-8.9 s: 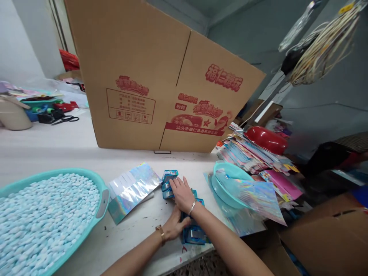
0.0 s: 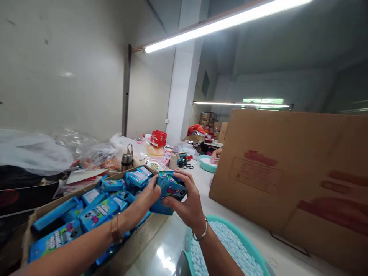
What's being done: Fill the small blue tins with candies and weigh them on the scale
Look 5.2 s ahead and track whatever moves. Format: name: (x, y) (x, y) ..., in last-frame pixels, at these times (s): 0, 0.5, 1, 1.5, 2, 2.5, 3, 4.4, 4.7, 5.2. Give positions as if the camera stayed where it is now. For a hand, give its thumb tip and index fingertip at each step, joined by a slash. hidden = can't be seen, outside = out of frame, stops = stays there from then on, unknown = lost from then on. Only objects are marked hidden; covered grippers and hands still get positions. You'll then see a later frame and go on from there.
teal basin of candies: (224, 251) (224, 251) (224, 251) (247, 275) (235, 271) (229, 275) stops
small blue candy tin: (175, 186) (188, 230) (203, 240) (194, 222) (194, 233) (219, 241) (229, 246) (227, 227) stops
small blue candy tin: (163, 195) (184, 238) (199, 245) (191, 227) (190, 238) (219, 252) (231, 259) (228, 238) stops
left hand: (162, 183)/(162, 174) (185, 224)/(187, 221) (202, 234)/(202, 231) (192, 216)/(191, 214) (192, 226)/(192, 224) (220, 261)/(221, 238) (234, 267)/(228, 238) (229, 245)/(224, 223) (230, 244)/(225, 222) (232, 245)/(227, 225)
right hand: (163, 198)/(172, 176) (217, 255)/(211, 234) (212, 271)/(208, 249) (194, 270)/(187, 247) (198, 260)/(197, 254) (232, 249)/(227, 238) (240, 234)/(236, 233) (239, 216)/(236, 221) (243, 215)/(236, 218) (241, 213)/(228, 217)

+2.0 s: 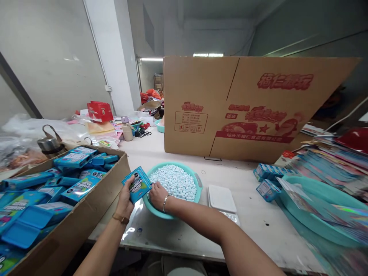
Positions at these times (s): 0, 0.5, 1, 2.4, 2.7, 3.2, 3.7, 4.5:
small blue candy tin: (139, 182) (160, 178) (169, 178) (166, 167) (166, 166) (166, 168) (166, 179) (167, 164)
small blue candy tin: (136, 186) (160, 184) (170, 184) (167, 173) (166, 173) (166, 174) (167, 184) (167, 171)
left hand: (135, 178)/(137, 177) (161, 188)/(162, 176) (171, 187)/(169, 173) (167, 177)/(164, 165) (168, 176)/(165, 164) (169, 176)/(166, 165) (165, 186)/(166, 178) (168, 176)/(163, 164)
right hand: (150, 196)/(150, 193) (171, 178)/(169, 173) (175, 167)/(174, 168) (172, 156)/(171, 160) (174, 155)/(171, 158) (172, 153)/(166, 160) (173, 178)/(175, 172) (171, 156)/(168, 160)

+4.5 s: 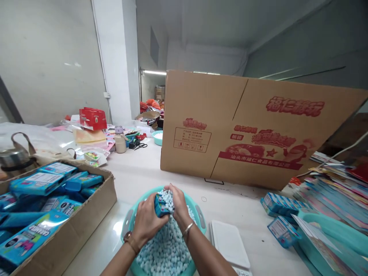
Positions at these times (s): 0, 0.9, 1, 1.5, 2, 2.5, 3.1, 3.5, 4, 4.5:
small blue candy tin: (163, 199) (160, 200) (162, 203) (161, 203) (159, 212) (158, 217) (190, 210) (239, 233) (201, 213) (155, 231)
small blue candy tin: (163, 209) (160, 209) (163, 212) (162, 214) (161, 226) (157, 233) (154, 228) (148, 227) (172, 240) (155, 250)
left hand: (164, 217)/(159, 198) (166, 212)/(160, 196) (167, 213)/(160, 197) (167, 219)/(159, 200) (166, 226)/(155, 206) (162, 240)/(155, 210) (160, 236)/(161, 215) (154, 228)/(149, 214) (174, 246)/(175, 215) (157, 255)/(151, 222)
right hand: (170, 188)/(165, 192) (169, 186)/(162, 190) (169, 186)/(162, 191) (174, 188)/(165, 189) (179, 186)/(166, 186) (181, 211)/(169, 202) (201, 213)/(197, 203) (250, 234)/(244, 226) (210, 221)/(206, 208) (170, 204)/(162, 199)

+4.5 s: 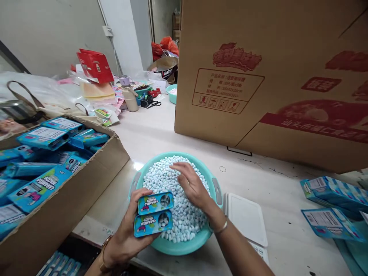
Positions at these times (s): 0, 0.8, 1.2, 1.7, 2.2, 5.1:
small blue candy tin: (155, 202) (161, 180) (163, 180) (169, 180) (170, 176) (253, 207)
small blue candy tin: (153, 223) (157, 199) (159, 201) (166, 201) (166, 202) (146, 195)
left hand: (157, 226)/(150, 193) (160, 200)/(151, 169) (166, 203)/(155, 170) (169, 200)/(162, 168) (172, 201)/(164, 168) (159, 201)/(133, 174)
right hand: (176, 176)/(167, 167) (185, 161)/(184, 158) (184, 168)/(186, 165) (178, 167)/(172, 167) (185, 182)/(177, 172) (178, 204)/(175, 198)

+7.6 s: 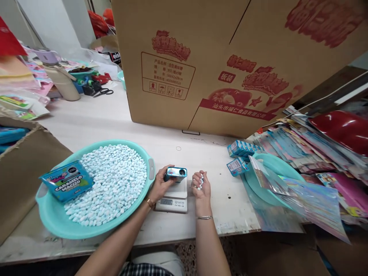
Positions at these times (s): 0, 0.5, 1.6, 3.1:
left hand: (177, 178)/(174, 167) (179, 182)/(164, 158) (183, 176)/(182, 166) (171, 166)/(170, 155)
right hand: (204, 170)/(202, 174) (210, 159)/(208, 162) (199, 151)/(193, 156) (211, 152)/(205, 157)

